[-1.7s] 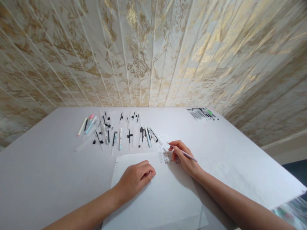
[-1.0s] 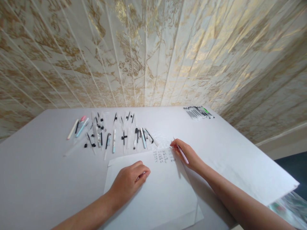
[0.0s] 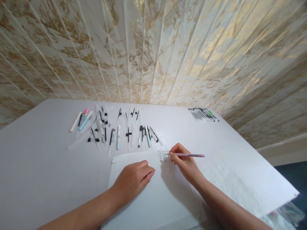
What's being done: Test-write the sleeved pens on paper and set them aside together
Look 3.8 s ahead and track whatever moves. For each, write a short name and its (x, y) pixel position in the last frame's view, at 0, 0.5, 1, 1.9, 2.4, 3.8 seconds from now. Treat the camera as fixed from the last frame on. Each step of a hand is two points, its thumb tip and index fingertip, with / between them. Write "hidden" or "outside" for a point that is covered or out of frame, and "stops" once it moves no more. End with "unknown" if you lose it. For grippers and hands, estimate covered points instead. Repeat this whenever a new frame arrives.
pale purple pen: (186, 155) (192, 167) (189, 168) (190, 167) (190, 167) (198, 160)
left hand: (152, 172)/(154, 175) (152, 171)/(154, 175) (152, 171)/(154, 175) (152, 172)/(154, 175) (153, 171)/(154, 174) (151, 165)/(154, 170)
right hand: (170, 153)/(172, 156) (174, 163)/(177, 168) (173, 164)/(175, 169) (174, 164)/(176, 168) (175, 164)/(177, 168) (180, 156)/(184, 163)

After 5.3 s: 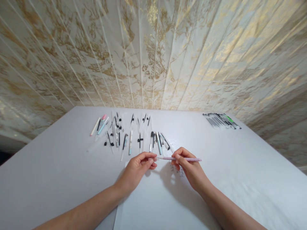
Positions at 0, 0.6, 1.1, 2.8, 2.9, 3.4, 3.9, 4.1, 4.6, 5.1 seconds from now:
pale purple pen: (180, 159) (174, 160) (165, 157) (247, 126) hidden hidden hidden hidden hidden hidden
right hand: (175, 155)/(175, 160) (175, 156)/(169, 157) (177, 151)/(179, 158) (251, 130)/(254, 129) unknown

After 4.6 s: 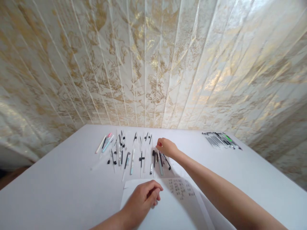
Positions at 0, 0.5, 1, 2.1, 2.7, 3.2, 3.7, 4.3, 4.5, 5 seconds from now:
clear pen barrel: hidden (153, 140) (154, 175) (150, 184) (149, 186) (151, 182) (151, 180) (152, 182) (154, 181) (154, 185)
black ink refill: (150, 140) (150, 140) (150, 140) hidden (169, 139) (176, 161) (172, 164) (167, 172) (156, 181) (154, 186)
left hand: (159, 189)/(162, 194) (158, 192)/(162, 196) (151, 174)/(155, 179) (151, 173)/(153, 182) (151, 173)/(153, 180) (156, 179)/(160, 183) (154, 180)/(159, 175) (156, 183)/(160, 177) (156, 183)/(161, 178) (157, 186)/(158, 178)
right hand: (158, 147)/(158, 147) (154, 142)/(156, 140) (157, 170)/(161, 174) (157, 143)/(156, 145) (167, 135)/(164, 134) (186, 152)/(184, 155) (183, 154)/(180, 157) (178, 161)/(174, 165) (168, 172)/(167, 174) (166, 178)/(163, 179)

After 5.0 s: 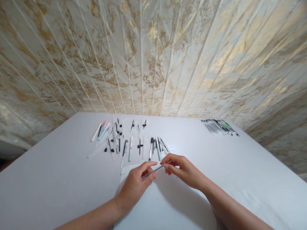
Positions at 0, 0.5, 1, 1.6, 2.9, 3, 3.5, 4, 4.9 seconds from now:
clear pen barrel: (153, 171) (147, 164) (146, 162) (147, 164) (144, 163) (144, 163) (143, 162) (142, 159) (142, 159)
black ink refill: (153, 171) (145, 164) (144, 162) (144, 164) (141, 164) (140, 164) (140, 163) (140, 160) (140, 160)
small black pen end plug: (145, 125) (145, 125) (145, 125) (145, 125) (145, 125) (145, 125) (148, 124) (164, 157) (161, 158)
left hand: (156, 172)/(157, 164) (149, 162)/(155, 159) (148, 159)/(155, 160) (149, 162)/(156, 160) (151, 161)/(152, 162) (150, 161)/(152, 162) (149, 160)/(151, 161) (148, 157)/(150, 158) (148, 157)/(151, 158)
right hand: (165, 165)/(162, 165) (162, 160)/(161, 162) (163, 160)/(166, 164) (163, 162)/(167, 165) (151, 127)/(148, 126) (148, 126)/(146, 124) (148, 124)/(148, 123) (164, 158)/(164, 157) (161, 159)/(162, 158)

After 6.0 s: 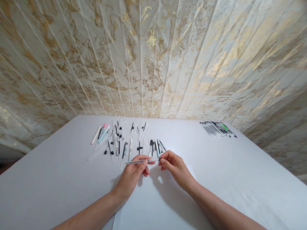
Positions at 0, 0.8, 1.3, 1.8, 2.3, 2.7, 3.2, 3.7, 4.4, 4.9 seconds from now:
right hand: (160, 159)/(161, 161) (160, 159)/(161, 165) (160, 162)/(161, 165) (161, 162)/(162, 168) (160, 162)/(162, 171) stops

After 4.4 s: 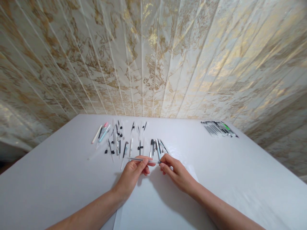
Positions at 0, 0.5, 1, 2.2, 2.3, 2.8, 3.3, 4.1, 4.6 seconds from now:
right hand: (160, 163)/(163, 170) (161, 163)/(163, 171) (161, 164)/(163, 171) (161, 165)/(163, 170) (161, 165)/(163, 170) (162, 163)/(164, 168) (163, 165)/(164, 170) (163, 166)/(163, 170) (161, 167)/(166, 176)

